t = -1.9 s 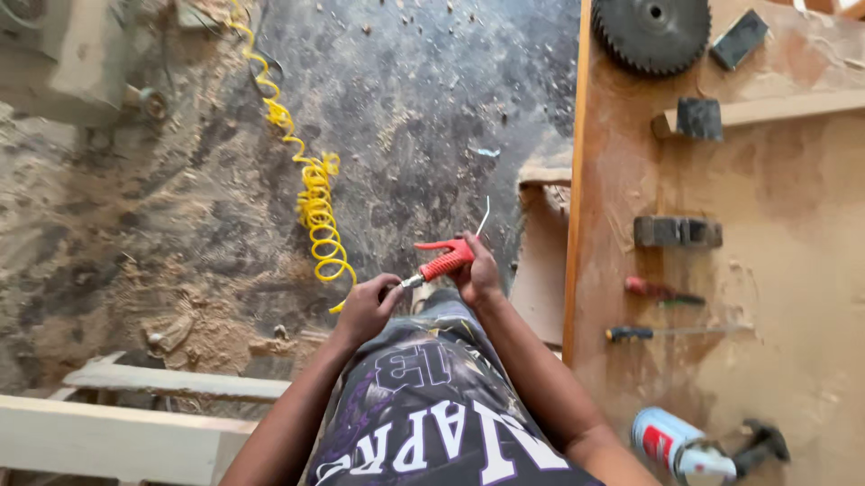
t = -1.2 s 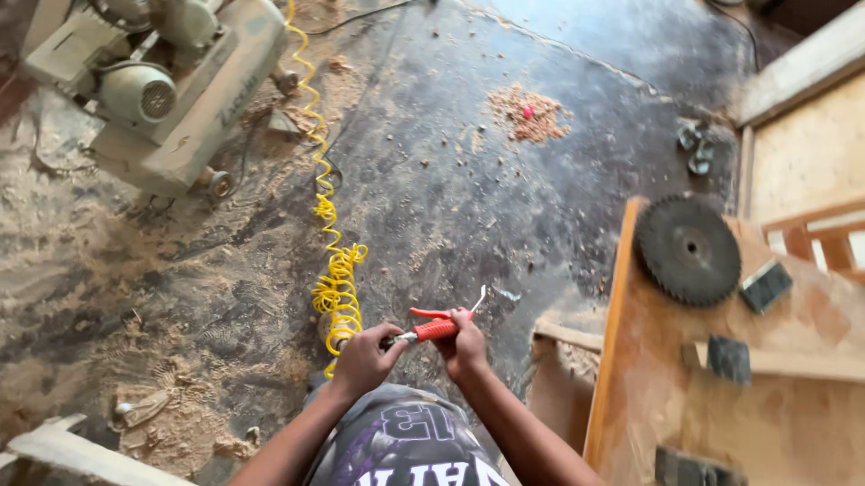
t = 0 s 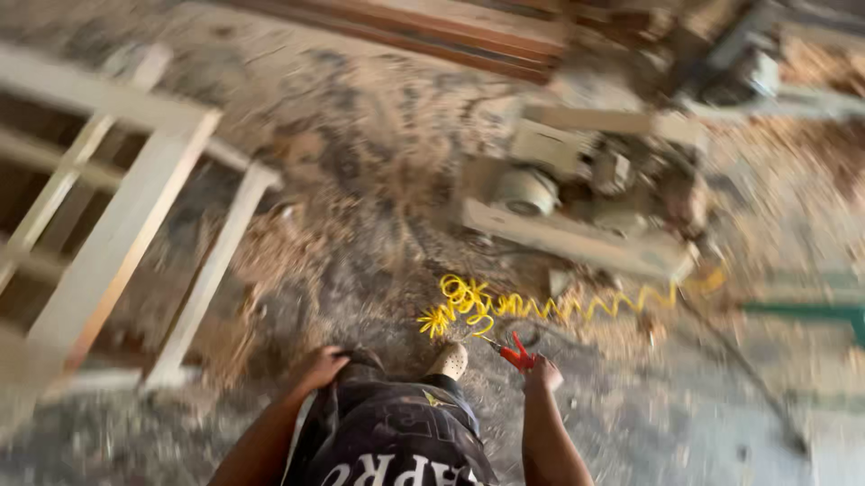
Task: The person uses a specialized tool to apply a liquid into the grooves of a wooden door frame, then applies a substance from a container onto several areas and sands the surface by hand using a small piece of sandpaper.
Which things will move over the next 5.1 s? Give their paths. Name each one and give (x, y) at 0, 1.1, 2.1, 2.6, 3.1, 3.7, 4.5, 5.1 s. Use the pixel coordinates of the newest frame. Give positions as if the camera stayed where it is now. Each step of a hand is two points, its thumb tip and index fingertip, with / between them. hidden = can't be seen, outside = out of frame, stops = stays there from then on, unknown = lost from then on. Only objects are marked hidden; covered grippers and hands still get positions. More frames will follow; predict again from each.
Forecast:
red air blow gun: (518, 356) hidden hidden hidden hidden hidden outside hidden
yellow coiled air hose: (464, 300) hidden hidden hidden hidden hidden outside hidden
left hand: (350, 360)/(343, 352) outside outside outside outside outside outside outside
right hand: (518, 362)/(531, 360) outside/(158, 482) outside outside outside outside outside outside

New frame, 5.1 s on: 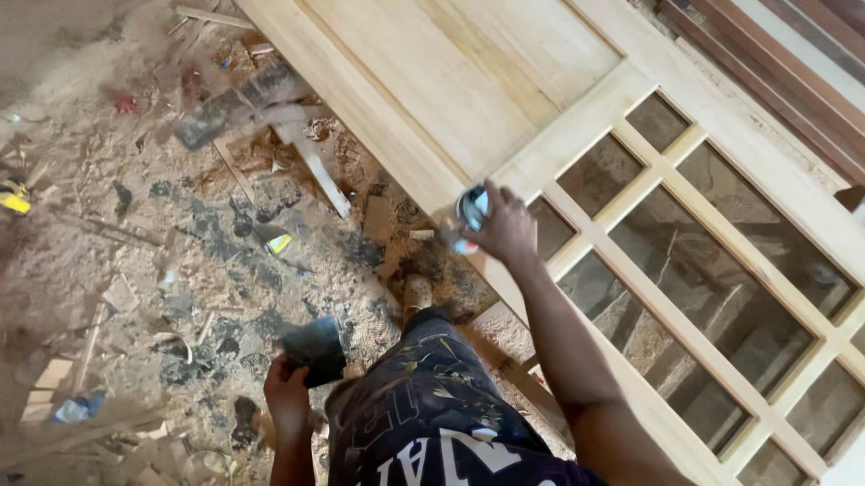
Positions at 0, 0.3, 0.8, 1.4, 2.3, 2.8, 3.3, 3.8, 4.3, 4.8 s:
metal can of wood filler with red and white label: (464, 223) (471, 96) (480, 77) (478, 86) stops
round metal can lid: (474, 208) (480, 79) (485, 56) stops
white hardener tube: (480, 205) (483, 147) (489, 58) stops
square steel scraper: (314, 351) (333, 230) (388, 110) (452, 120) (409, 80) (459, 46) (474, 38) stops
square steel scraper: hidden hidden hidden (453, 137) (501, 142) (545, 92) (529, 103) (527, 99) (515, 117) (516, 114)
left hand: (304, 367)/(299, 353) (321, 247)/(320, 234) (373, 115)/(379, 109) (431, 118)/(447, 123) (407, 71)/(410, 75) (465, 31)/(457, 39) (545, 49)/(563, 28) (564, 48)/(576, 30) (547, 61)/(560, 61) (574, 32)/(585, 14)
right hand: (461, 237)/(487, 183) (465, 97)/(496, 44) (461, 60)/(511, 22) (451, 139)/(454, 141) (524, 140)/(519, 135) (560, 80)/(557, 86) (539, 92)/(539, 92) (542, 87)/(541, 89) (532, 102)/(535, 107) (531, 100)/(534, 103)

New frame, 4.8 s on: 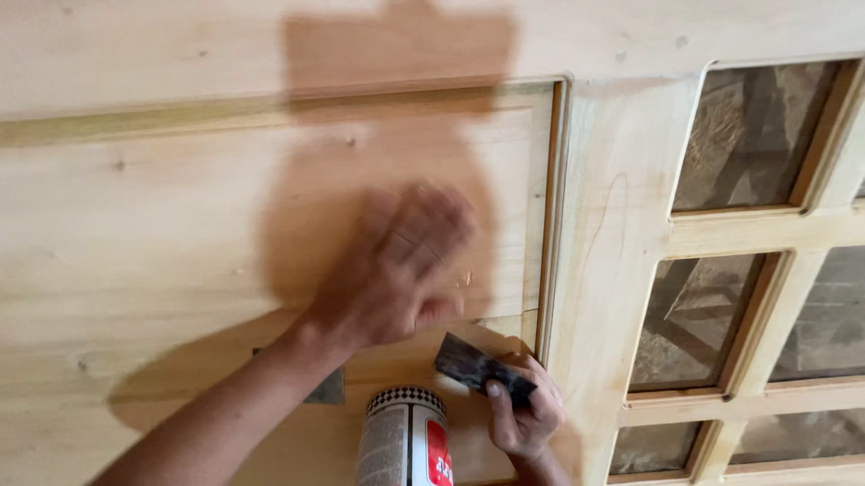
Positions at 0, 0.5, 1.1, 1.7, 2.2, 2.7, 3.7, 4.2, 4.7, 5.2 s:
square steel scraper: (314, 379) (314, 379) (314, 379) (314, 379) (303, 390) (301, 388) outside outside outside outside
square steel scraper: (481, 370) (475, 380) (478, 380) (470, 378) (467, 374) outside outside stops
left hand: (431, 216)/(397, 129) (429, 280)/(398, 181) (435, 298)/(418, 228) (272, 387)/(218, 346) (285, 429)/(254, 408) (286, 427)/(249, 395) outside outside outside outside
right hand: (493, 376)/(500, 371) (491, 376)/(489, 376) (493, 383)/(498, 383) (491, 378)/(497, 367) (493, 354)/(493, 344) outside/(533, 480) outside outside outside outside

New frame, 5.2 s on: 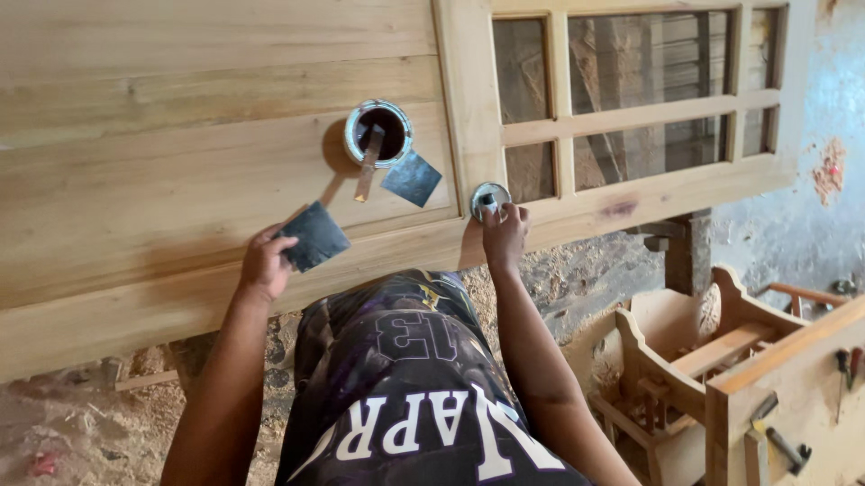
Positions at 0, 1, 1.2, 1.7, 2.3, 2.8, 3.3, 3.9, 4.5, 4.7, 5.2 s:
flat wooden stir stick: (369, 163) (409, 140) (429, 141) (475, 153) (433, 193) (449, 192) (455, 171) (399, 161) (330, 214) stops
square steel scraper: (312, 236) (310, 220) (298, 207) (327, 166) (345, 183) (351, 185) (342, 184) (316, 240) (295, 276) (310, 271) (327, 266)
left hand: (293, 241)/(299, 223) (284, 213)/(294, 209) (270, 199)/(279, 196) (301, 158)/(315, 162) (307, 168)/(326, 159) (317, 169)/(330, 158) (309, 187)/(317, 180) (290, 246)/(291, 242) (274, 288)/(277, 273) (291, 286)/(292, 274) (325, 272)/(310, 255)
right hand: (485, 206)/(502, 204) (433, 125)/(429, 141) (472, 130)/(463, 144) (555, 151)/(536, 162) (523, 198)/(504, 195) (555, 201)/(542, 195) (538, 177)/(520, 180) (409, 189)/(432, 145) (387, 203)/(394, 175) (469, 206)/(488, 192) (477, 216)/(476, 214)

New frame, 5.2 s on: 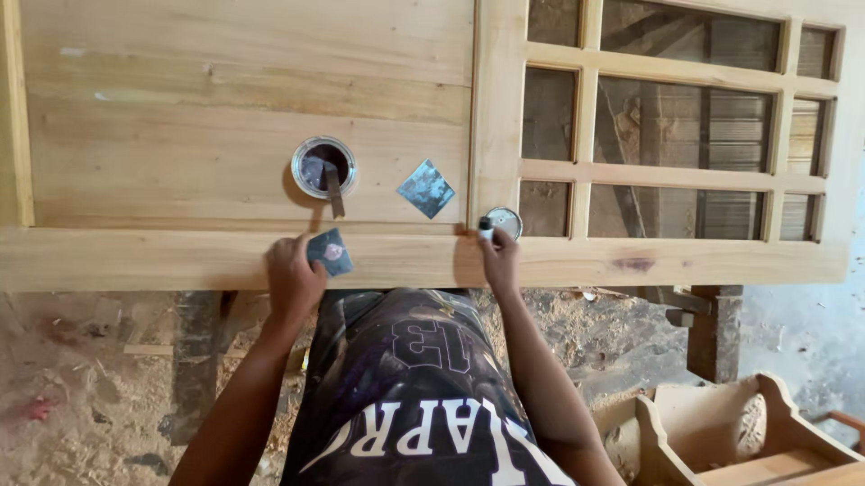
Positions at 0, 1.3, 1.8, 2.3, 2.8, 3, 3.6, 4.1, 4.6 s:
round metal can lid: (503, 224) (503, 224) (503, 224) (496, 223) (393, 163) (326, 157) (311, 161) (305, 173) (317, 167)
white hardener tube: (488, 236) (407, 269) (424, 257) (372, 259) (279, 243) (261, 226) (261, 186) (260, 226) (266, 234)
small black tube cap: (485, 224) (420, 253) (440, 252) (422, 212) (404, 171) hidden hidden hidden (311, 162)
left hand: (321, 255)/(311, 235) (408, 274)/(401, 260) (423, 278)/(422, 261) (378, 279)/(366, 276) (306, 249)/(303, 255) (293, 227)/(292, 235) (297, 183)/(291, 192) (290, 220)/(292, 229) (292, 230)/(292, 236)
right hand: (477, 234)/(478, 232) (398, 255)/(400, 249) (437, 264)/(437, 247) (476, 247)/(514, 204) (377, 180)/(387, 136) (327, 186)/(332, 129) (327, 190)/(321, 159) (317, 183)/(281, 154) (324, 204)/(337, 127)

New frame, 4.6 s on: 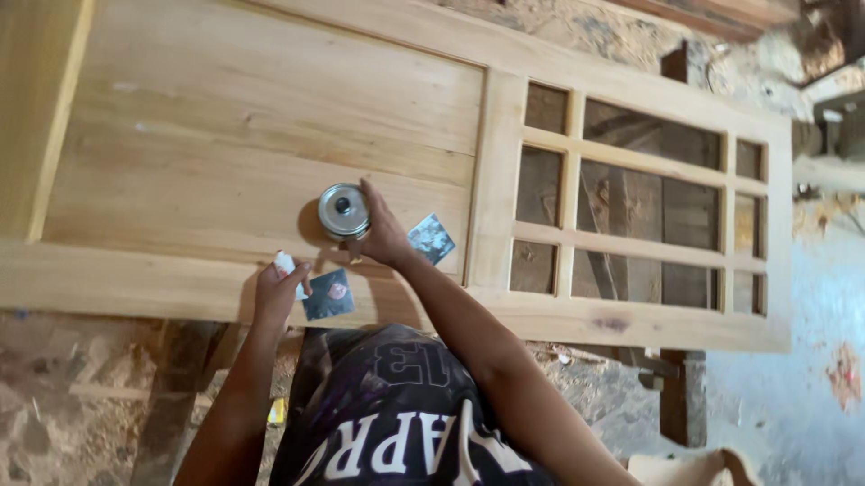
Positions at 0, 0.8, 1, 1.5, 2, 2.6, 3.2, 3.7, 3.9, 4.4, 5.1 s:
metal can of wood filler with red and white label: (345, 215) (553, 308) (585, 323) stops
round metal can lid: (343, 209) (570, 306) (604, 326) stops
white hardener tube: (285, 266) (350, 263) (366, 265) (372, 271) (338, 293) (365, 294) (452, 287) (451, 294) (450, 295) (452, 296) (509, 308)
small black tube cap: (343, 204) (573, 297) (611, 317) stops
flat wooden stir stick: (353, 248) (547, 337) (579, 350) (578, 354) hidden hidden hidden hidden hidden hidden hidden
square steel scraper: (431, 240) (431, 240) (431, 240) (431, 240) (433, 237) (457, 257) (507, 301) (509, 302) (506, 304) (506, 308) (609, 335)
left hand: (307, 265)/(305, 271) (366, 271)/(364, 268) (382, 274)/(379, 271) (384, 277)/(383, 271) (338, 283)/(349, 276) (367, 285)/(376, 283) (459, 286)/(463, 288) (450, 291)/(452, 291) (445, 292)/(450, 291) (444, 295)/(452, 290) (514, 316)/(507, 303)
right hand: (344, 244)/(366, 177) (547, 317)/(596, 308) (571, 328)/(624, 335) (556, 336)/(613, 346) (425, 262)/(457, 244) (478, 252)/(474, 247) (509, 294)/(510, 283) (510, 294)/(515, 287) (507, 296)/(513, 287) (507, 301)/(512, 294) (620, 330)/(620, 313)

